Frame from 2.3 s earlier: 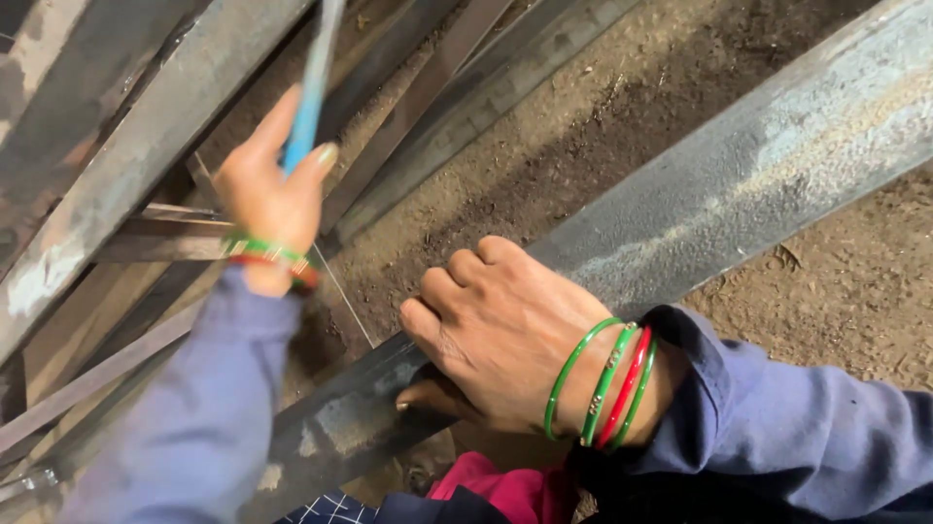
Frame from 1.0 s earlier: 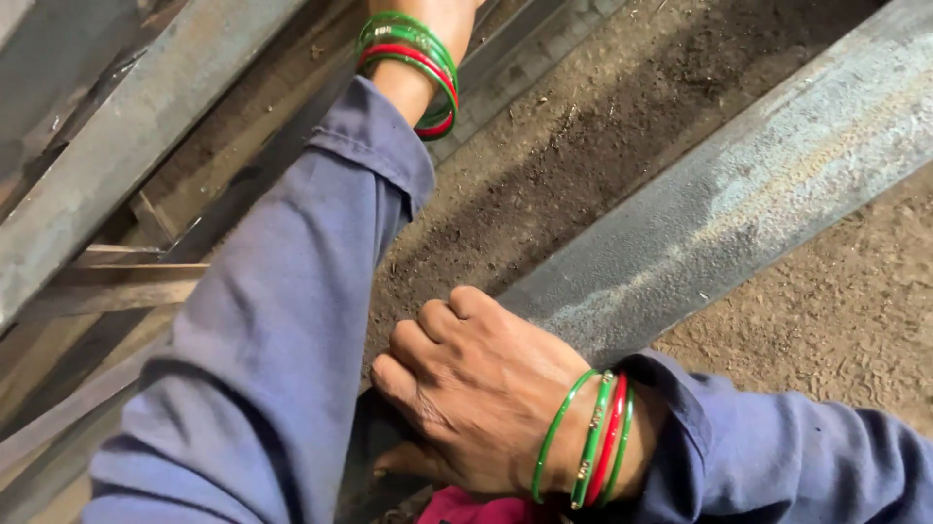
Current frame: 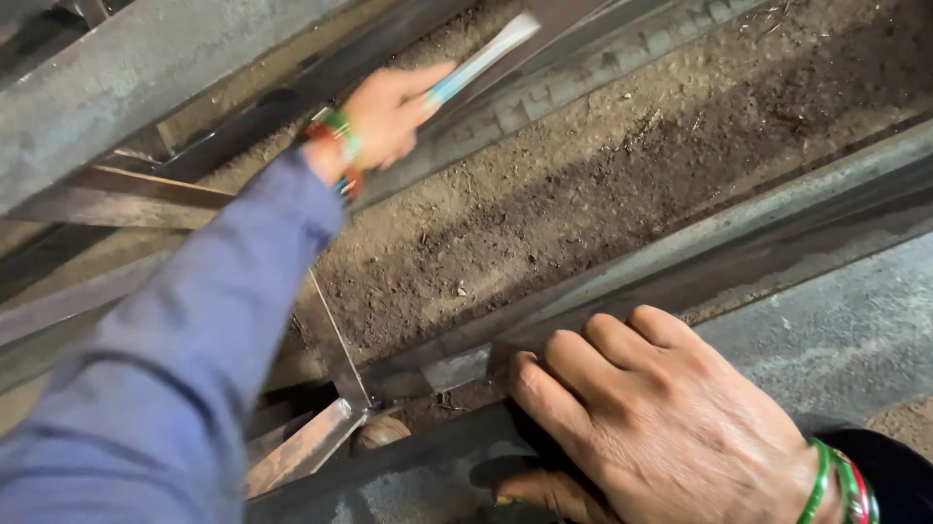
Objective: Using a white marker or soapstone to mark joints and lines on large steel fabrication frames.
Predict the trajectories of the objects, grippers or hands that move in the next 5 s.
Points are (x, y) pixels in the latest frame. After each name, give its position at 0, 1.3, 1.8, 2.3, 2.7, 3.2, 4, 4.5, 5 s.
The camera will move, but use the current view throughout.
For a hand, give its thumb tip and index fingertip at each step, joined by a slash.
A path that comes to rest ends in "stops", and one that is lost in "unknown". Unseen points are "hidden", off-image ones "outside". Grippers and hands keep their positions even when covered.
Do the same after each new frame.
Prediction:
blue-handled steel chisel: (449, 84) (385, 220) (394, 230) (361, 238) (468, 142) (505, 129) (472, 168) (559, 111) (590, 26)
left hand: (432, 114)/(450, 72) (399, 213)/(397, 198) (399, 225)/(385, 187) (359, 264)/(355, 220) (442, 166)/(452, 141) (481, 154)/(498, 119) (468, 191)/(472, 180) (545, 141)/(549, 127) (583, 54)/(586, 67)
right hand: (512, 495)/(541, 372) (517, 486)/(531, 354) (523, 493)/(542, 364) (516, 493)/(543, 373) (515, 487)/(540, 373) (535, 500)/(559, 383) (535, 516)/(569, 405) (541, 492)/(552, 404) (559, 466)/(558, 420)

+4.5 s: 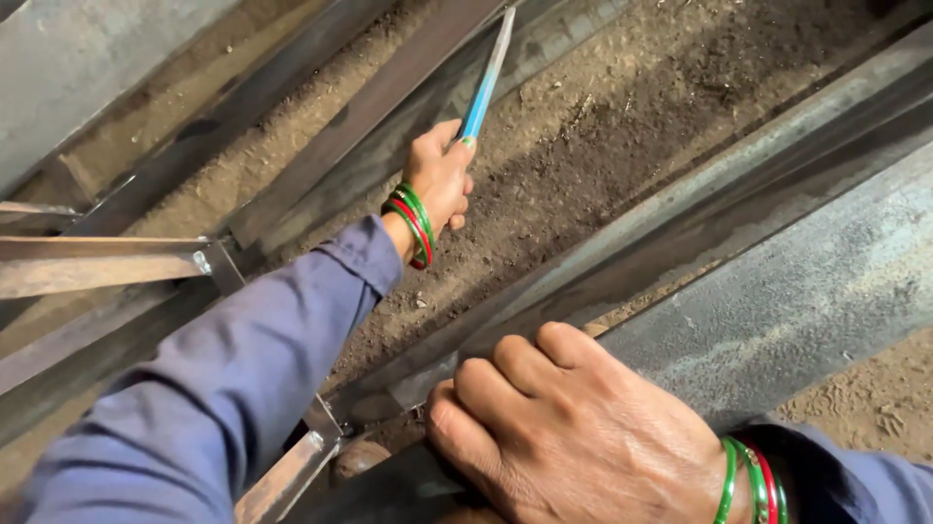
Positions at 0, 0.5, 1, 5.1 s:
blue-handled steel chisel: (475, 116) (492, 33) (552, 71) (335, 266)
left hand: (466, 147)/(471, 132) (489, 59)/(496, 71) (544, 90)/(550, 83) (346, 283)/(338, 258)
right hand: (451, 489)/(461, 401) (472, 461)/(470, 415) (463, 448)/(463, 417) unknown

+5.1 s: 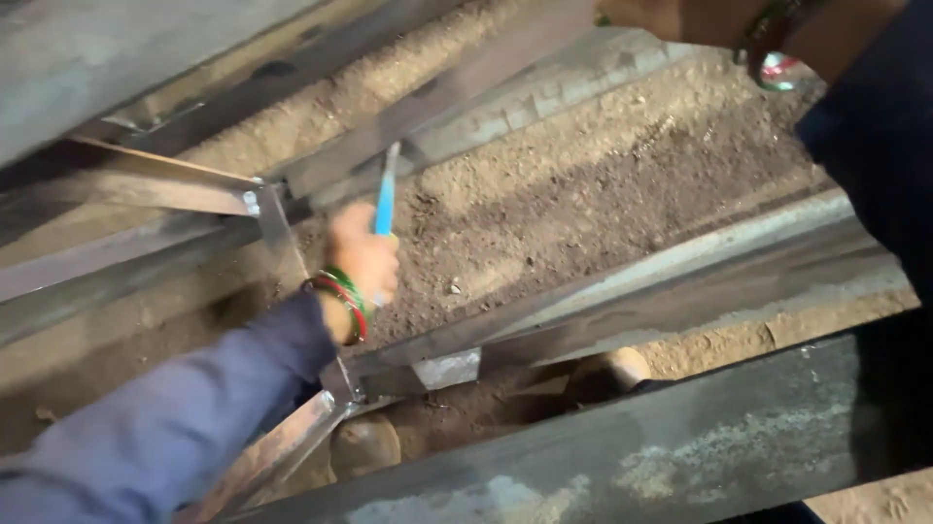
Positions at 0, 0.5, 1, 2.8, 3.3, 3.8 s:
blue-handled steel chisel: (385, 218) (335, 258) (330, 380) (574, 296) (496, 216) (430, 148)
left hand: (395, 240)/(389, 210) (320, 268)/(326, 250) (307, 385)/(310, 387) (535, 313)/(579, 275) unknown

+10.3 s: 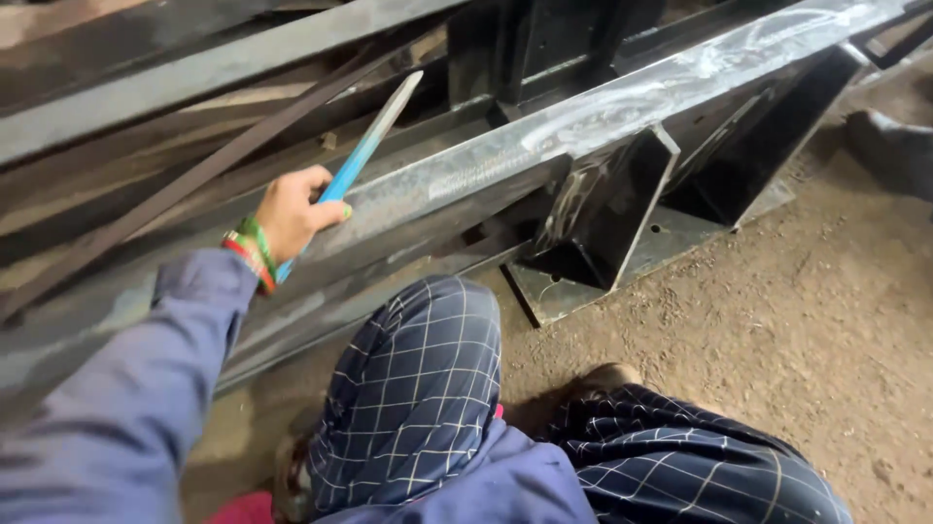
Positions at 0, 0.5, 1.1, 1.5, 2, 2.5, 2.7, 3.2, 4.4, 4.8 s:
blue-handled steel chisel: (347, 176) (356, 169) (389, 212) (392, 218) (288, 176) (395, 108) (395, 110) (376, 123) (380, 120) (356, 83)
left hand: (345, 210)/(335, 201) (355, 200)/(343, 190) (382, 236)/(372, 232) (385, 247)/(377, 244) (288, 199)/(273, 196) (390, 125)/(382, 116) (393, 131)/(388, 125) (384, 141)/(376, 136) (406, 110)/(398, 130) (387, 91)/(379, 100)
right hand: (681, 397)/(675, 382) (686, 335)/(678, 307) (576, 143)/(578, 123) (577, 149)/(593, 149) (564, 128)/(577, 131) (559, 148)/(562, 139) (555, 147)/(553, 133) (550, 135)/(564, 136) (533, 135)/(539, 136) (534, 140)/(542, 142)

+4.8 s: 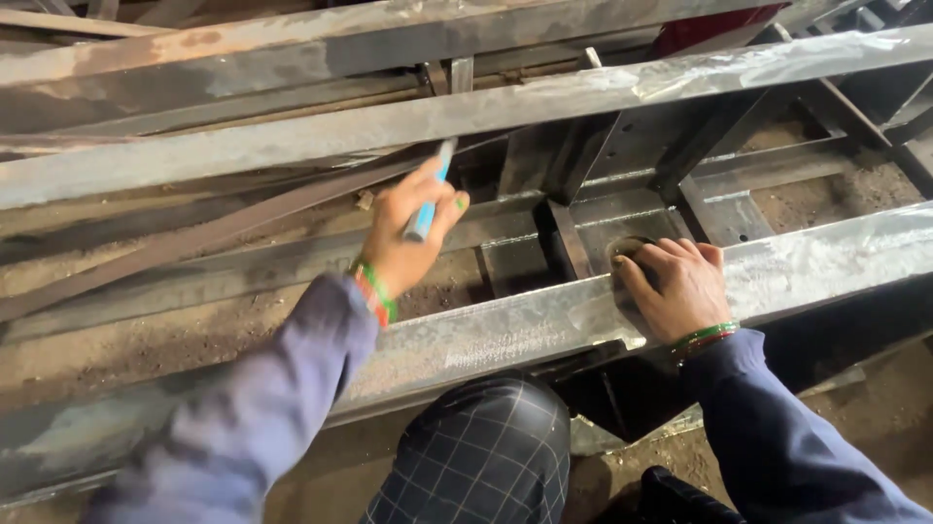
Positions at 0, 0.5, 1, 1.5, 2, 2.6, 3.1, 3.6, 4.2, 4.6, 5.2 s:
blue-handled steel chisel: (432, 186) (466, 197) (469, 202) (471, 191) (479, 191) (506, 208) (458, 187) (462, 204) (388, 213) (371, 192) (329, 208)
left hand: (466, 201)/(455, 208) (509, 194)/(484, 206) (507, 209)/(482, 217) (508, 202)/(490, 207) (512, 202)/(494, 206) (544, 218)/(529, 214) (490, 202)/(483, 198) (483, 246)/(480, 233) (408, 245)/(408, 233) (384, 247)/(380, 180) (315, 231)/(319, 206)

